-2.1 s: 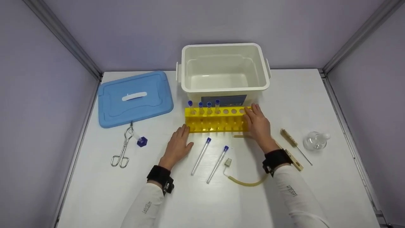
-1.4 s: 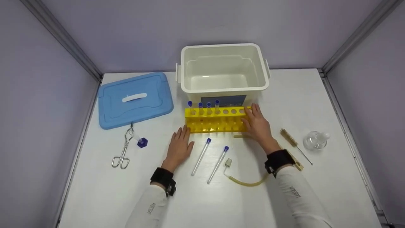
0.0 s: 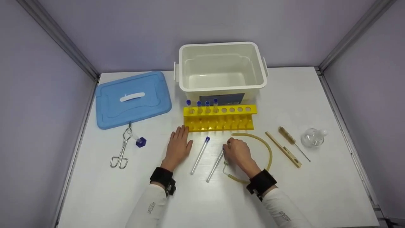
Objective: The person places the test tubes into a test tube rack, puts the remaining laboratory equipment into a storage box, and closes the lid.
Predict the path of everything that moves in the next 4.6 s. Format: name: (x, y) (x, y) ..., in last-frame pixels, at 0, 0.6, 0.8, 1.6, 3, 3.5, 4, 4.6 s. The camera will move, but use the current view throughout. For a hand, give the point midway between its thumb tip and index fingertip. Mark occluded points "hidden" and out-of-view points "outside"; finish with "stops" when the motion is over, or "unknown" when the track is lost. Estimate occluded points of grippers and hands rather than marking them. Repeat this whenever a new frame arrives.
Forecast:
clear test tube with blue cap: (216, 163) (216, 163) (216, 162) (223, 149) (230, 97) (227, 104) (224, 110) (224, 110)
right hand: (227, 143) (222, 144) (222, 143) (227, 128) (234, 84) (229, 92) (226, 101) (225, 102)

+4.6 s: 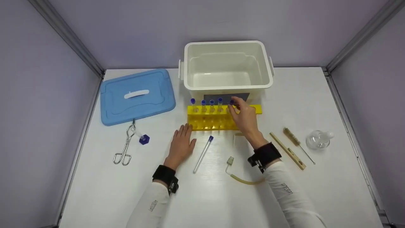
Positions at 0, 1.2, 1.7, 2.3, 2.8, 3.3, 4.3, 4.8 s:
clear test tube with blue cap: (203, 155) (203, 155) (203, 155) (203, 155) (207, 154) (214, 151) (232, 130) (240, 116)
right hand: (230, 101) (219, 126) (213, 137) (210, 143) (210, 141) (211, 137) (229, 115) (242, 103)

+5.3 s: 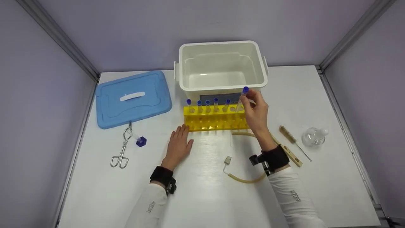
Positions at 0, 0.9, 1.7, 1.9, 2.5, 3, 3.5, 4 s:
clear test tube with blue cap: (240, 103) (236, 106) stops
yellow test tube rack: (220, 118) (220, 118) (220, 118) (220, 118) (220, 118) (220, 118) (221, 117) (228, 116)
right hand: (243, 94) (237, 97) (235, 103) (235, 103) (236, 105) (237, 111) (238, 113) (244, 112)

